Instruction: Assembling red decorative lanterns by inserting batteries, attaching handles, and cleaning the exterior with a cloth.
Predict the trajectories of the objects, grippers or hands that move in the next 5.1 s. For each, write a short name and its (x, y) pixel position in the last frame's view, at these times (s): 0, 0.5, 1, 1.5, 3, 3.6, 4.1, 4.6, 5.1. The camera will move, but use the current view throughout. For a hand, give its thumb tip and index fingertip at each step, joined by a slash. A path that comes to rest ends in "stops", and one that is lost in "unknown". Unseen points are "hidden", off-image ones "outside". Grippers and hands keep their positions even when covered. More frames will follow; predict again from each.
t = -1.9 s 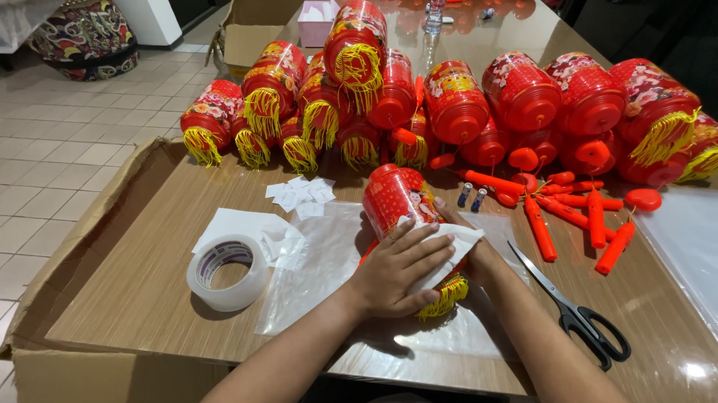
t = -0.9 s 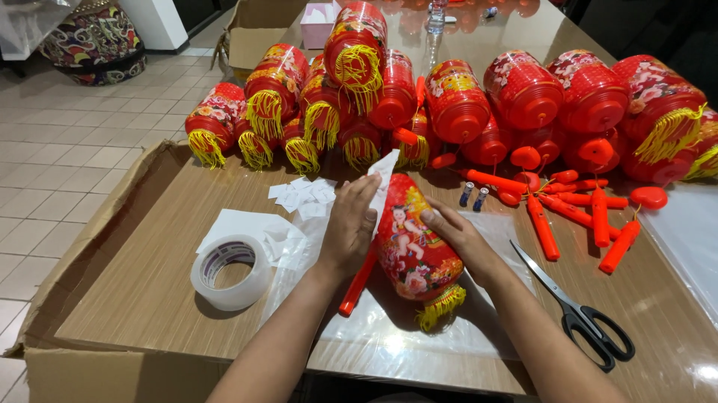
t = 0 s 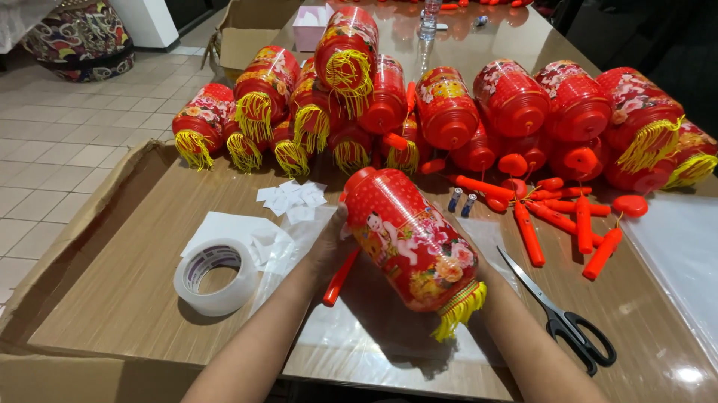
red floral lantern with yellow tassel: (408, 240) (409, 234) (416, 227) (361, 212) (365, 178) stops
white wiping cloth: (347, 229) (352, 230) (350, 213) (305, 224) (407, 236) (441, 251) (451, 250) (446, 251) (445, 238)
left hand: (347, 201)/(380, 196) (353, 194)/(374, 208) (356, 198)/(352, 204) (267, 192)/(300, 222) (410, 267)/(402, 220) (368, 233)/(372, 203) (364, 246)/(377, 224) (362, 234)/(377, 225) (363, 232)/(378, 225)
right hand: (438, 207)/(418, 219) (440, 208)/(425, 216) (422, 221)/(429, 190) (365, 251)/(373, 190) (408, 216)/(390, 217) (437, 227)/(432, 238) (452, 206)/(449, 246) (430, 223)/(440, 232) (425, 221)/(430, 234)

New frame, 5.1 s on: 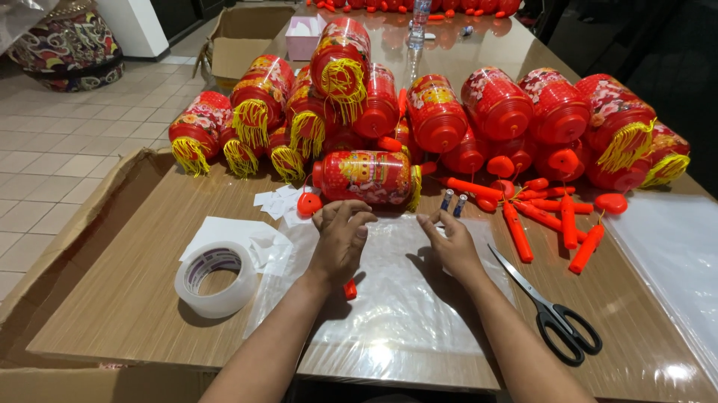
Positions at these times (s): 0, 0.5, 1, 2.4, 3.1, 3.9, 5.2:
red plastic lantern handle: (350, 288) (350, 288) (347, 279) (381, 267) (384, 265) (389, 265) (380, 267)
white wiping cloth: (440, 233) (433, 234) (425, 236) (392, 256) (411, 262) (429, 261) (406, 263)
left hand: (362, 227)/(376, 221) (359, 226)/(377, 222) (361, 245)/(360, 234) (375, 271)/(374, 260) (374, 257)/(375, 256) (375, 251)/(374, 253) (387, 279)/(379, 262)
right hand: (420, 216)/(426, 229) (433, 208)/(432, 237) (419, 238)/(424, 222) (402, 266)/(397, 260) (409, 278)/(409, 263) (434, 281)/(428, 268) (410, 278)/(403, 266)

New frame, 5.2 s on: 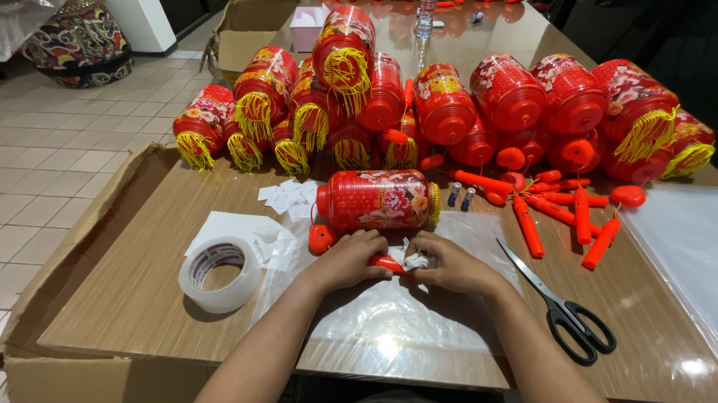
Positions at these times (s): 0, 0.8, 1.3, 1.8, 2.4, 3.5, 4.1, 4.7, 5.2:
red plastic lantern handle: (386, 264) (392, 269) (387, 267) (390, 264) (387, 257) (391, 253) (401, 251) stops
white wiping cloth: (412, 261) (414, 258) (411, 258) (422, 248) (413, 254) (413, 247) (422, 240) (441, 230) (448, 228)
left hand: (393, 276)/(385, 260) (392, 281)/(381, 266) (394, 278)/(384, 265) (394, 277)/(384, 263) (395, 264)/(384, 254) (397, 257)/(395, 249) (398, 245)/(392, 249) (397, 253)/(393, 247) (396, 252)/(384, 252)
right hand: (416, 276)/(409, 264) (408, 273)/(422, 270) (403, 272)/(411, 263) (405, 251)/(405, 249) (405, 265)/(402, 250) (401, 247)/(400, 242) (402, 232)/(418, 256) (423, 216)/(429, 242) (427, 217)/(421, 208)

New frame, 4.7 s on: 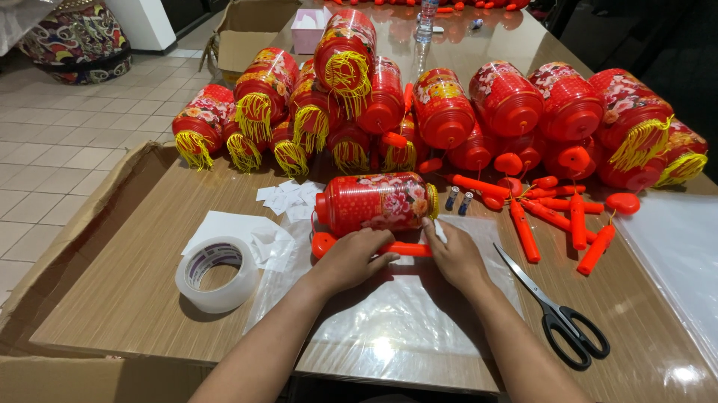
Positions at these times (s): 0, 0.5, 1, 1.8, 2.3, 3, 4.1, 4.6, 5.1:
red plastic lantern handle: (399, 249) (397, 253) (392, 256) (393, 259) (396, 264) (398, 266) (403, 253) (404, 245) (403, 257)
white wiping cloth: (440, 233) (446, 231) (436, 234) (429, 242) (435, 242) (439, 242) (430, 267) (462, 227) hidden
left hand: (396, 255)/(392, 249) (395, 254)/(382, 254) (391, 259)/(380, 257) (390, 271)/(394, 251) (389, 273)/(402, 250) (392, 274)/(401, 250) (405, 262)/(402, 243) (396, 244)/(384, 246) (409, 268)/(401, 250)
right hand: (422, 219)/(427, 245) (426, 220)/(420, 210) (410, 230)/(414, 228) (421, 247)/(421, 239) (419, 243)/(428, 237) (419, 246)/(429, 239) (423, 221)/(430, 265) (442, 208)/(437, 216) (411, 228)/(417, 266)

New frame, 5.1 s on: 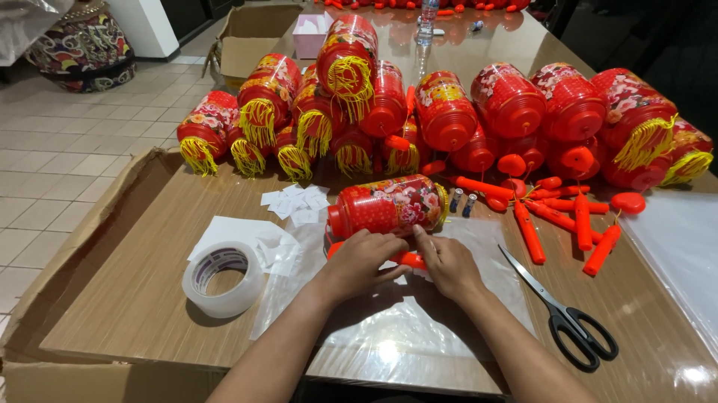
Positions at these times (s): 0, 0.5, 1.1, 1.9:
left hand: (413, 269)/(405, 251) (395, 238)/(375, 249) (402, 273)/(399, 246) (401, 268)/(404, 250)
right hand: (414, 229)/(421, 267) (436, 220)/(444, 255) (420, 215)/(423, 238) (422, 225)/(412, 223)

